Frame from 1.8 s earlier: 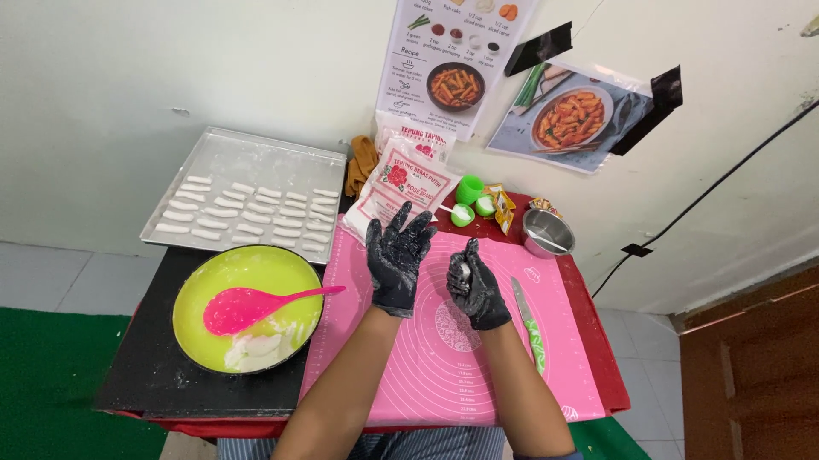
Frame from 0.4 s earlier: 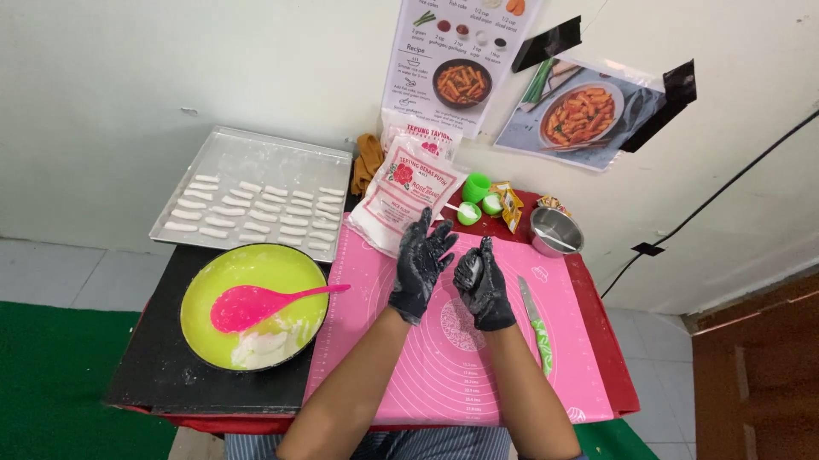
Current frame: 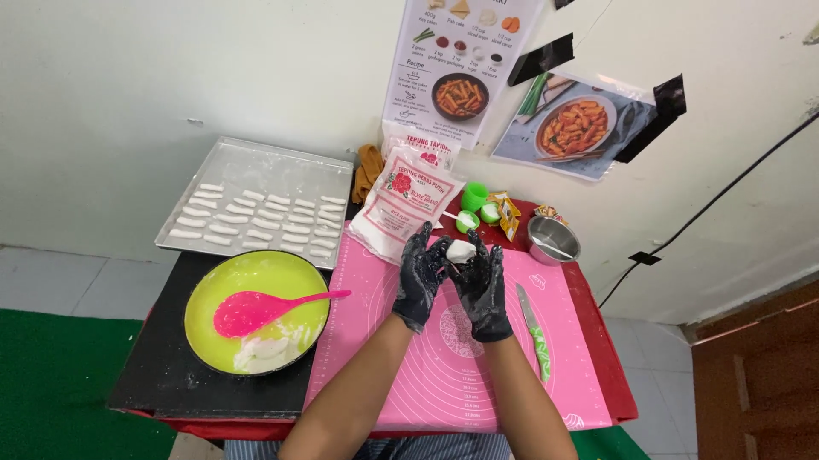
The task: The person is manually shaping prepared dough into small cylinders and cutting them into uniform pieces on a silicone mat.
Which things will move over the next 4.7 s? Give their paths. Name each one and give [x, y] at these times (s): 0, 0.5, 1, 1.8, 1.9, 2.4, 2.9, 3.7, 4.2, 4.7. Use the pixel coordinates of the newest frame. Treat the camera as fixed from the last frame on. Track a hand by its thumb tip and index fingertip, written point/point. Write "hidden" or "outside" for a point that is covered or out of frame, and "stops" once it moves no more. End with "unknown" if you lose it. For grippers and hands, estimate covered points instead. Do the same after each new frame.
small white dough piece: [461, 252] [432, 255] [435, 257] [439, 260] [441, 261] [430, 260] [427, 273] [429, 257] [449, 269] [456, 273]
left hand: [415, 237]/[428, 224] [409, 235]/[430, 227] [428, 235]/[433, 222] [441, 233]/[438, 224] [445, 238]/[439, 225] [432, 241]/[434, 232] [431, 239]/[436, 229] [394, 226]/[437, 222] [431, 264]/[430, 244] [456, 266]/[463, 248]
right hand: [492, 245]/[468, 236] [487, 259]/[453, 233] [441, 281]/[433, 251] [466, 285]/[467, 273] [472, 282]/[473, 268] [505, 259]/[487, 227] [507, 260]/[490, 228] [478, 251]/[442, 242] [466, 252]/[441, 253] [463, 263]/[471, 241]

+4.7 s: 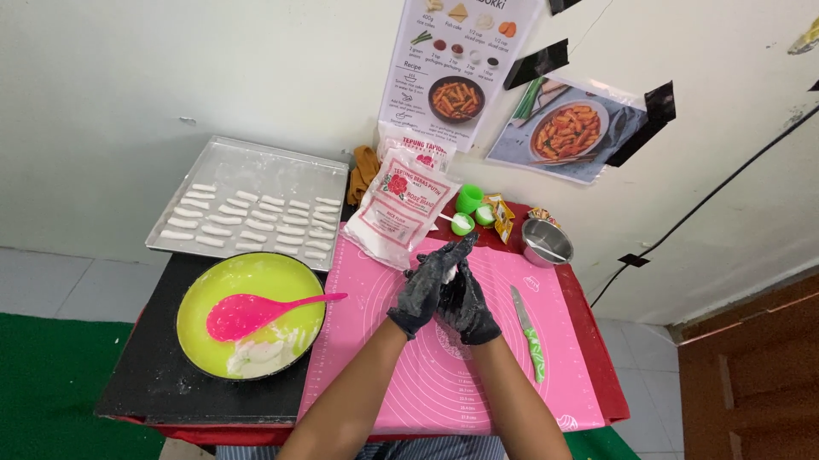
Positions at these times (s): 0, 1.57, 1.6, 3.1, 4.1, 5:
left hand: [449, 267]/[456, 249] [435, 254]/[448, 230] [426, 252]/[445, 232] [423, 237]/[435, 230] [422, 234]/[453, 236] [432, 247]/[432, 233]
right hand: [456, 264]/[464, 242] [469, 255]/[449, 276] [471, 254]/[451, 278] [485, 265]/[482, 245] [483, 262]/[479, 242] [470, 246]/[449, 251]

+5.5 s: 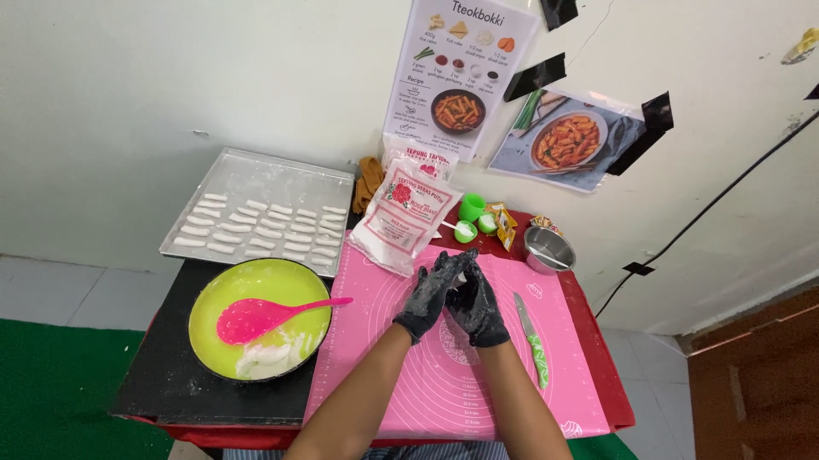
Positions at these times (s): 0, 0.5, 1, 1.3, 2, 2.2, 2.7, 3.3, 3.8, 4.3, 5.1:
small white dough piece: [458, 280] [460, 284] [473, 276] [470, 280] [474, 285] [467, 284] [455, 276] [438, 266] [426, 277] stops
left hand: [452, 278]/[456, 251] [458, 283]/[464, 256] [431, 264]/[440, 241] [419, 254]/[427, 231] [393, 240]/[440, 232] [399, 241]/[441, 234] [403, 243]/[438, 234] [400, 250]/[430, 248] [408, 245]/[435, 249] [409, 244]/[429, 269] [406, 240]/[431, 260]
right hand: [467, 259]/[454, 259] [471, 257]/[452, 260] [477, 258]/[454, 253] [476, 259]/[457, 259] [487, 260]/[471, 286] [478, 263]/[467, 282] [481, 261]/[474, 283] [478, 258]/[455, 236] [465, 274]/[461, 249] [471, 275]/[463, 247] [474, 271]/[458, 250]

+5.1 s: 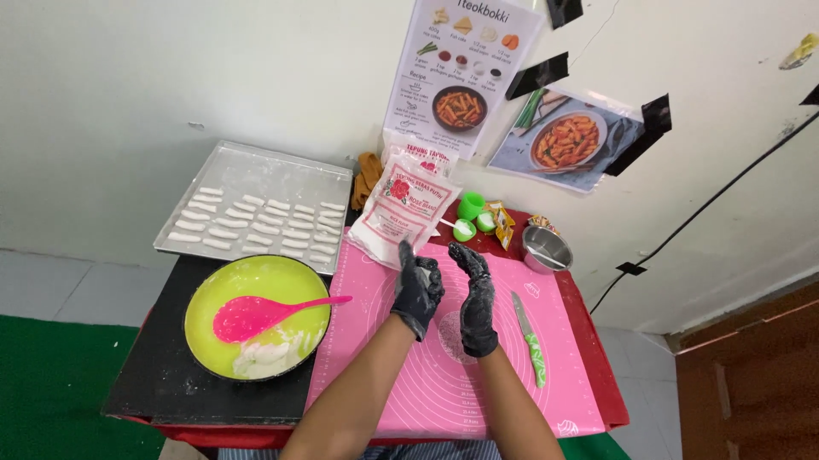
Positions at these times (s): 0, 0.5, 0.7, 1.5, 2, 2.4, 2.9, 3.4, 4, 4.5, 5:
small white dough piece: [424, 275] [432, 260] [439, 260] [449, 258] [459, 266] [469, 279] [462, 282] [471, 281] [465, 278] [459, 276] [462, 284]
left hand: [405, 238]/[430, 258] [399, 239]/[433, 237] [407, 236]/[439, 236] [418, 239]/[445, 239] [449, 269]/[443, 252] [448, 268]/[443, 249] [421, 253]/[428, 237] [439, 265]/[436, 250] [429, 254]/[443, 241] [412, 246]/[429, 236] [406, 242]/[427, 235]
right hand: [474, 270]/[457, 249] [442, 268]/[446, 248] [434, 271]/[444, 250] [451, 264]/[454, 248] [476, 259]/[457, 254] [478, 256]/[470, 269] [468, 260]/[452, 256] [466, 265]/[454, 260] [483, 243]/[471, 281] [455, 262]/[450, 258] [474, 287]/[459, 259]

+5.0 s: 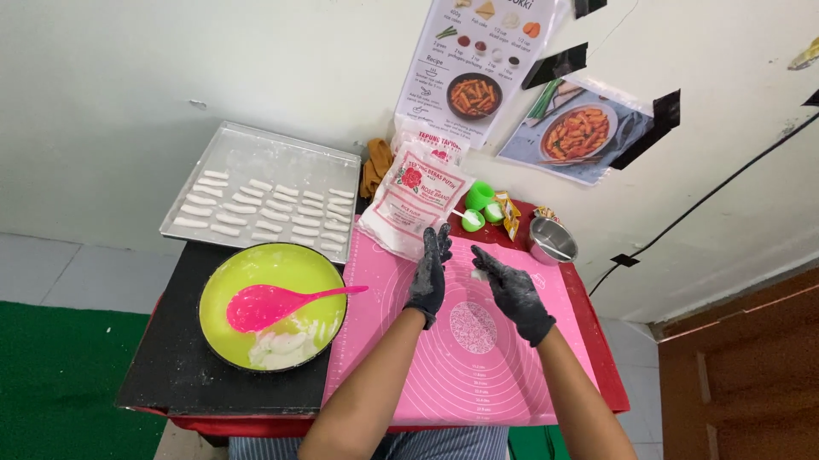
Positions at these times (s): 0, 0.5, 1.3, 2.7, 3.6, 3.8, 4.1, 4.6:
small white dough piece: [480, 275] [465, 287] stops
right hand: [491, 278]/[478, 249] [476, 273]/[469, 256] [464, 298]/[462, 272] [450, 292]/[448, 278] [461, 297]/[455, 276] [466, 298]/[461, 274] [468, 296]/[467, 277] [477, 253]/[478, 242]

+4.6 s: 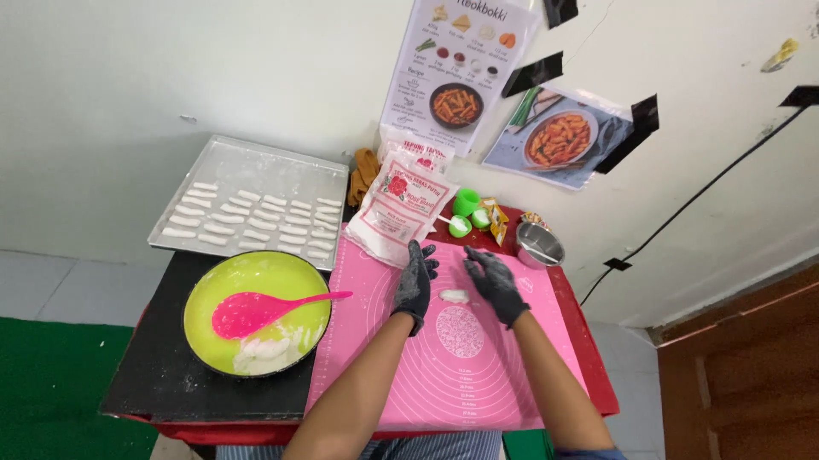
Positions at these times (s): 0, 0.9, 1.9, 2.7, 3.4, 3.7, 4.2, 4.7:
small white dough piece: [454, 295] hidden [474, 345] hidden hidden hidden hidden hidden
left hand: [414, 244]/[433, 248] [426, 260]/[422, 255] [424, 286]/[431, 263] [418, 280]/[426, 258] [420, 276]/[428, 255] [421, 282]/[431, 259] [423, 287]/[433, 263] [425, 240]/[429, 251]
right hand: [467, 262]/[468, 251] [428, 268]/[440, 244] [469, 343]/[473, 307] [444, 271]/[449, 249] [454, 333]/[453, 302] [462, 363]/[461, 326] [464, 358]/[459, 327] [438, 295]/[433, 268]

